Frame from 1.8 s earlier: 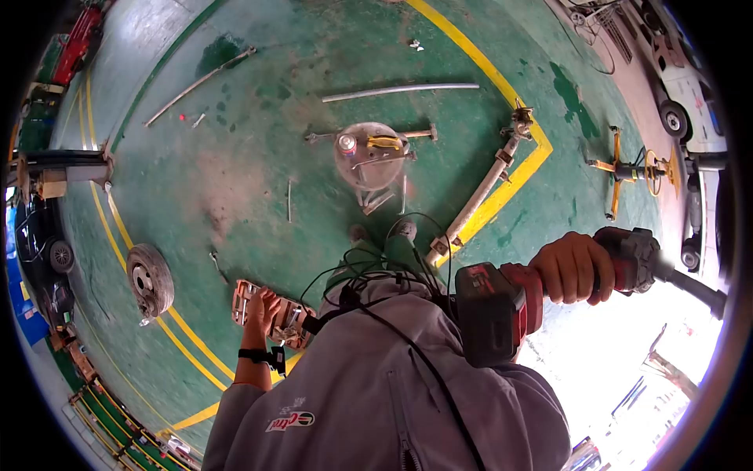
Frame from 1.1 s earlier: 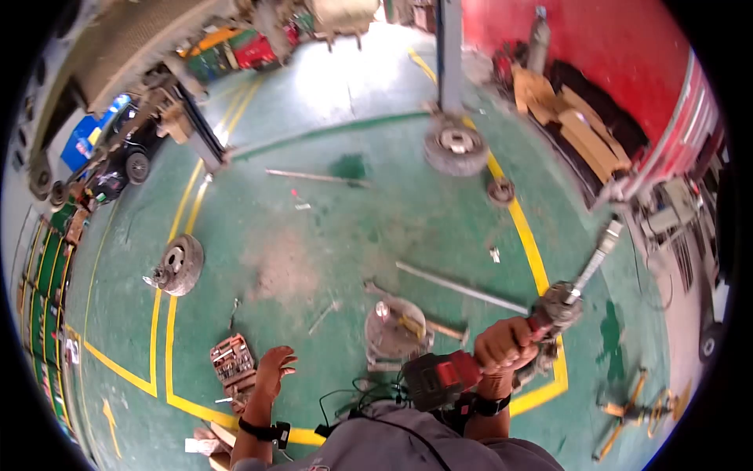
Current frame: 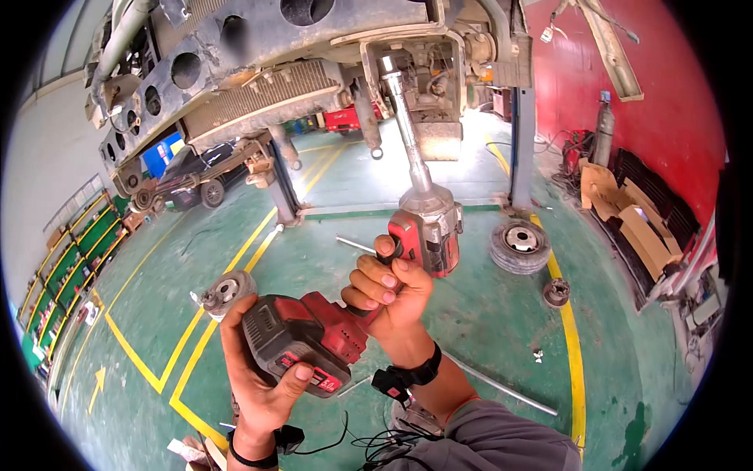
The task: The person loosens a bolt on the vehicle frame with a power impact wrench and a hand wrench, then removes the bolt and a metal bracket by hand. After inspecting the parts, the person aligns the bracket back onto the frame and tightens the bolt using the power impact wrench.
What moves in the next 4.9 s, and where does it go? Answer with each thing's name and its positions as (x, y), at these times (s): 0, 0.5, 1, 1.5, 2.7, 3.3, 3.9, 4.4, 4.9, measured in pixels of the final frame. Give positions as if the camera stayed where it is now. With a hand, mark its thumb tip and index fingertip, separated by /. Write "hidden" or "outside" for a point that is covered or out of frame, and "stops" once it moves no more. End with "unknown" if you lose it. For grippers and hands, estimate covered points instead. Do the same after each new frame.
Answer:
red and black cordless impact wrench: (400, 259) (409, 253) (403, 249) (386, 253) (395, 253) (413, 280) (455, 325) (512, 343) (512, 353)
left hand: (316, 366)/(249, 295) (332, 375)/(252, 302) (291, 336)/(258, 289) (270, 321)/(252, 278) (297, 340)/(267, 299) (300, 213)/(282, 161) (282, 255)/(290, 233) outside (300, 469)/(302, 470)
right hand: (402, 258)/(392, 252) (407, 255)/(397, 248) (392, 251)/(384, 240) (370, 254)/(367, 249) (387, 259)/(380, 249) (408, 287)/(400, 278) (457, 336)/(454, 325) (518, 352)/(521, 345) (523, 363)/(519, 365)

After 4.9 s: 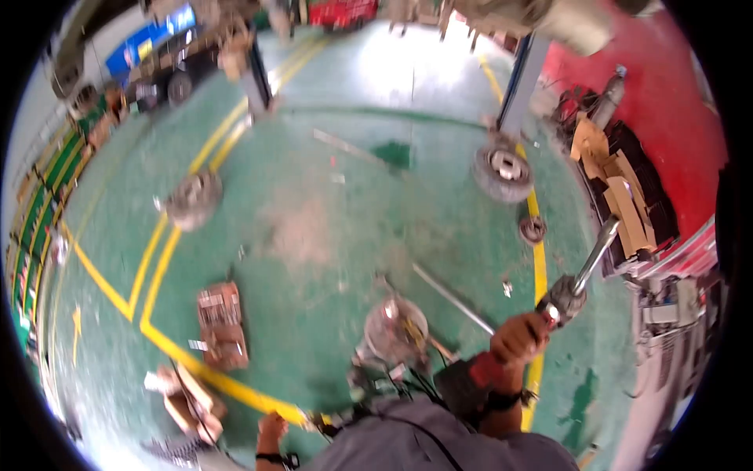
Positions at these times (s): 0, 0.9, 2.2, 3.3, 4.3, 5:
red and black cordless impact wrench: (537, 325) (588, 305) (462, 240) (500, 285) (566, 189) (549, 179)
left hand: (275, 409)/(277, 412) (449, 391)/(434, 380) (496, 369)/(450, 352) (485, 433)/(438, 418) (590, 43)/outside (583, 40)/outside
right hand: (547, 341)/(541, 340) (591, 312)/(591, 309) (474, 246)/(471, 242) (562, 301)/(553, 303) (568, 205)/(568, 196) (556, 195)/(553, 188)

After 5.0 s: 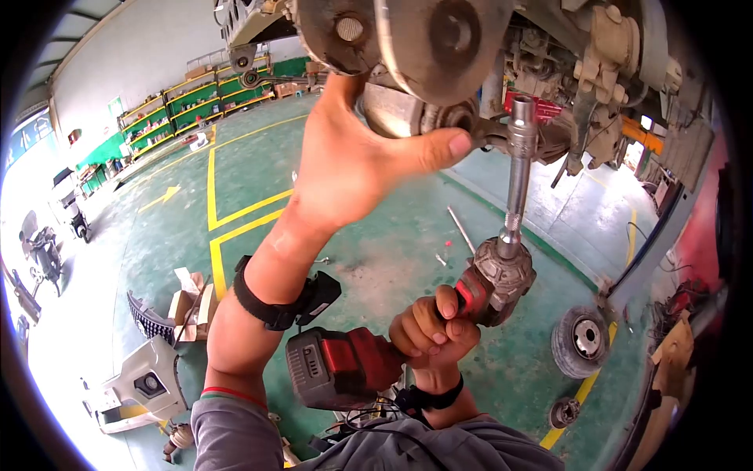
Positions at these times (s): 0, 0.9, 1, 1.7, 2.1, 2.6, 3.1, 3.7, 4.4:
red and black cordless impact wrench: (456, 309) (401, 287) (397, 283) (382, 283) (373, 289) (361, 296) (377, 268) (369, 264) (369, 281)
left hand: (462, 147)/(404, 62) (439, 165)/(411, 87) (440, 164)/(410, 88) (437, 180)/(387, 135) (441, 186)/(354, 162) (423, 199)/(349, 156) (432, 187)/(365, 139) (433, 194)/(378, 143) (249, 261)/(271, 227)
right hand: (457, 329)/(452, 318) (404, 306)/(395, 292) (400, 303)/(391, 288) (388, 302)/(378, 286) (379, 308)/(369, 291) (359, 302)/(358, 282) (363, 270)/(368, 254) (345, 250)/(356, 240) (343, 271)/(350, 263)

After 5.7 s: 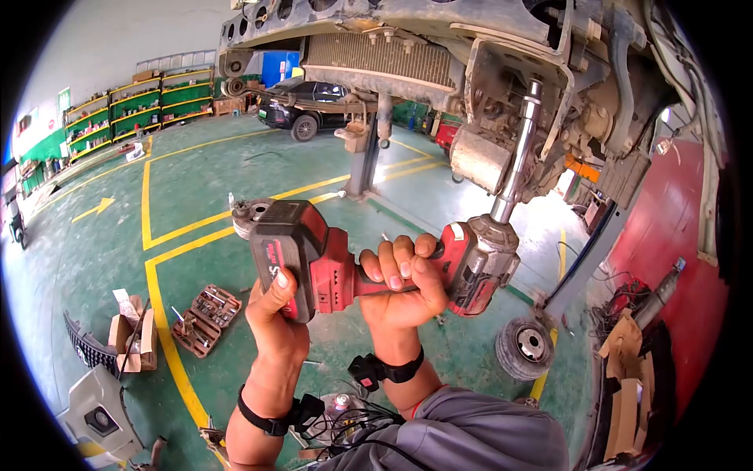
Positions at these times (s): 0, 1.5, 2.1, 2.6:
red and black cordless impact wrench: (429, 265) (459, 286) (457, 273) (468, 281)
left hand: (278, 270)/(290, 245) (526, 91)/(511, 71) (548, 90)/(553, 90) (543, 78)/(552, 91)
right hand: (420, 262)/(426, 252) (443, 286)/(442, 264) (428, 272)/(425, 253) (452, 287)/(442, 270)

